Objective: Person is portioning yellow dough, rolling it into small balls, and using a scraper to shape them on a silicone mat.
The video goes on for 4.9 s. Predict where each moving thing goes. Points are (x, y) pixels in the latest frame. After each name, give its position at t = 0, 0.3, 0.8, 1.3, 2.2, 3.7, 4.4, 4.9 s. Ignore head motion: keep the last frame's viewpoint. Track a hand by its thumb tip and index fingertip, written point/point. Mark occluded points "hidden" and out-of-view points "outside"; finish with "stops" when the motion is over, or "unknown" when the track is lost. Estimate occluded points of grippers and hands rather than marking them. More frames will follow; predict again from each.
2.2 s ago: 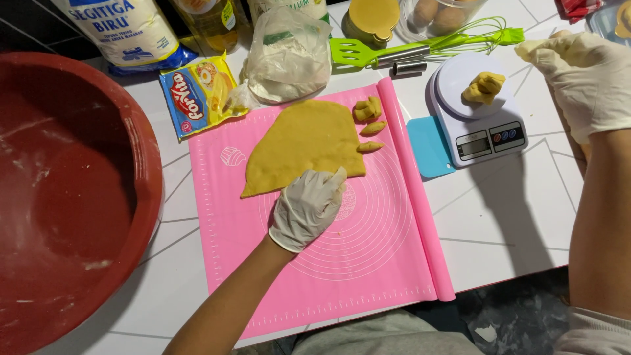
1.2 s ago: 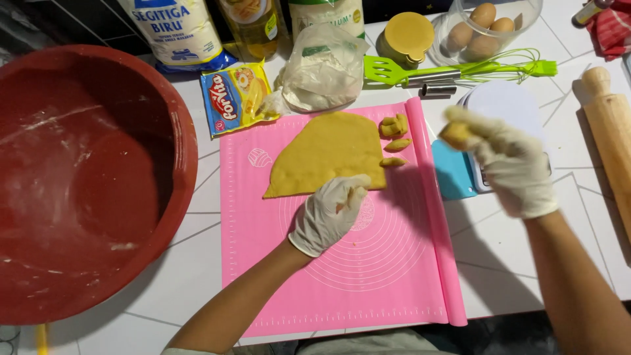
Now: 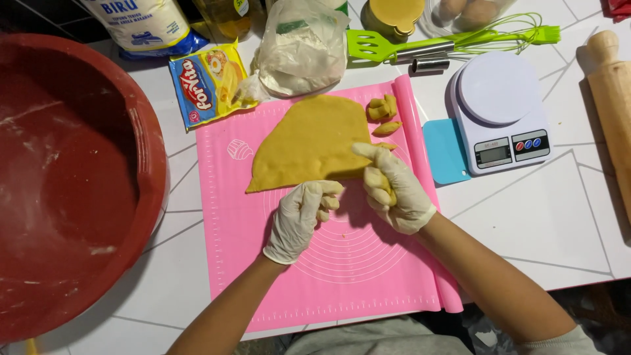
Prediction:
small lump of yellow dough: (385, 189) (373, 185) (392, 202) (388, 193) (366, 191) (391, 191) (395, 196) (390, 188)
right hand: (380, 150)/(360, 151) (376, 157)/(360, 166) (380, 155)/(396, 200) (378, 156)/(354, 177) (362, 171)/(345, 155) (384, 151)/(356, 172) (384, 149)/(384, 194) (383, 152)/(370, 171)

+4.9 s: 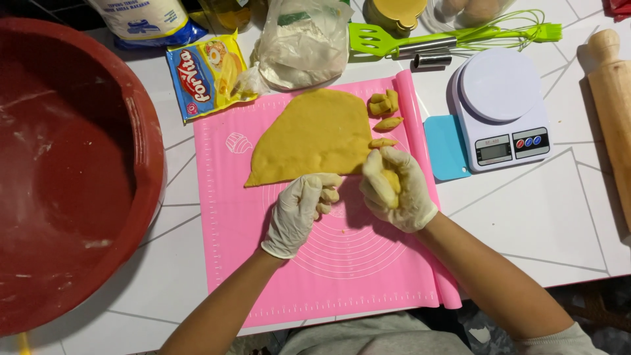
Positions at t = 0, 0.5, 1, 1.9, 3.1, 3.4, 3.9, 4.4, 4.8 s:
small lump of yellow dough: (390, 183) (388, 183) (388, 200) (303, 216) (282, 195) (288, 193) (261, 123) (260, 89) (275, 111)
left hand: (316, 179)/(334, 181) (316, 177)/(334, 178) (317, 179)/(334, 178) (290, 165)/(319, 183) (264, 160)/(290, 176) (269, 159)/(293, 180) (244, 97)/(270, 94) (232, 56)/(250, 50) (255, 58)/(284, 75)
right hand: (385, 147)/(370, 166) (399, 138)/(370, 155) (378, 147)/(367, 174) (384, 156)/(376, 173) (390, 146)/(381, 180) (392, 145)/(378, 181) (393, 140)/(377, 151) (386, 149)/(375, 187) (396, 147)/(379, 186)

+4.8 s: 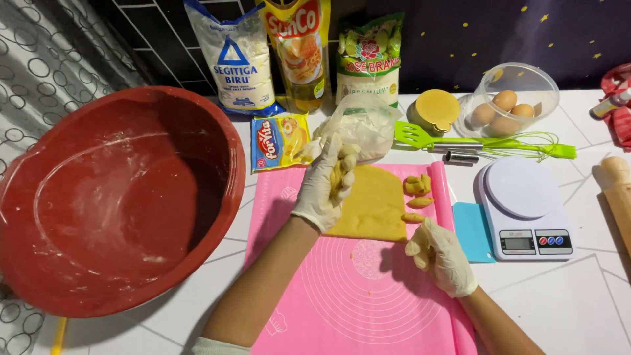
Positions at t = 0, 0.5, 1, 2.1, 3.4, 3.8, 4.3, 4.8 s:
small lump of yellow dough: (336, 175) (328, 185) (342, 186) (335, 193) (324, 185) (343, 171) (331, 180) (333, 176)
left hand: (331, 136)/(349, 150) (316, 142)/(332, 167) (350, 148)/(355, 163) (342, 146)/(345, 180) (319, 142)/(344, 170) (338, 146)/(354, 148) (330, 139)/(334, 166) (328, 136)/(341, 156)
right hand: (430, 221)/(411, 253) (426, 223)/(412, 239) (426, 223)/(410, 233) (423, 224)/(408, 229) (424, 225)/(408, 226) (425, 226)/(409, 224) (425, 220)/(407, 247) (426, 220)/(407, 246)

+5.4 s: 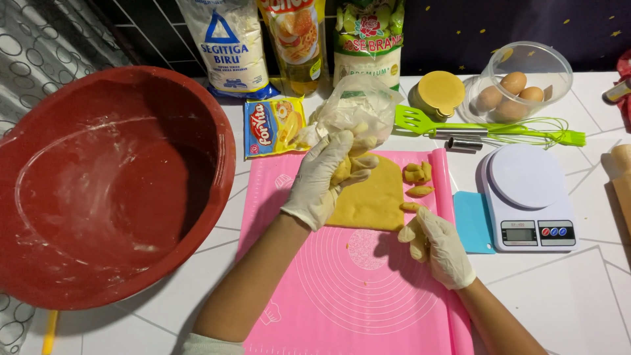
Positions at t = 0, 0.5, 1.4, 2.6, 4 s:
small lump of yellow dough: (341, 170) (323, 172) (333, 176) (322, 179) (323, 174)
left hand: (348, 134)/(352, 133) (314, 132)/(331, 150) (329, 130)/(342, 152) (309, 132)/(325, 167) (310, 134)/(333, 152)

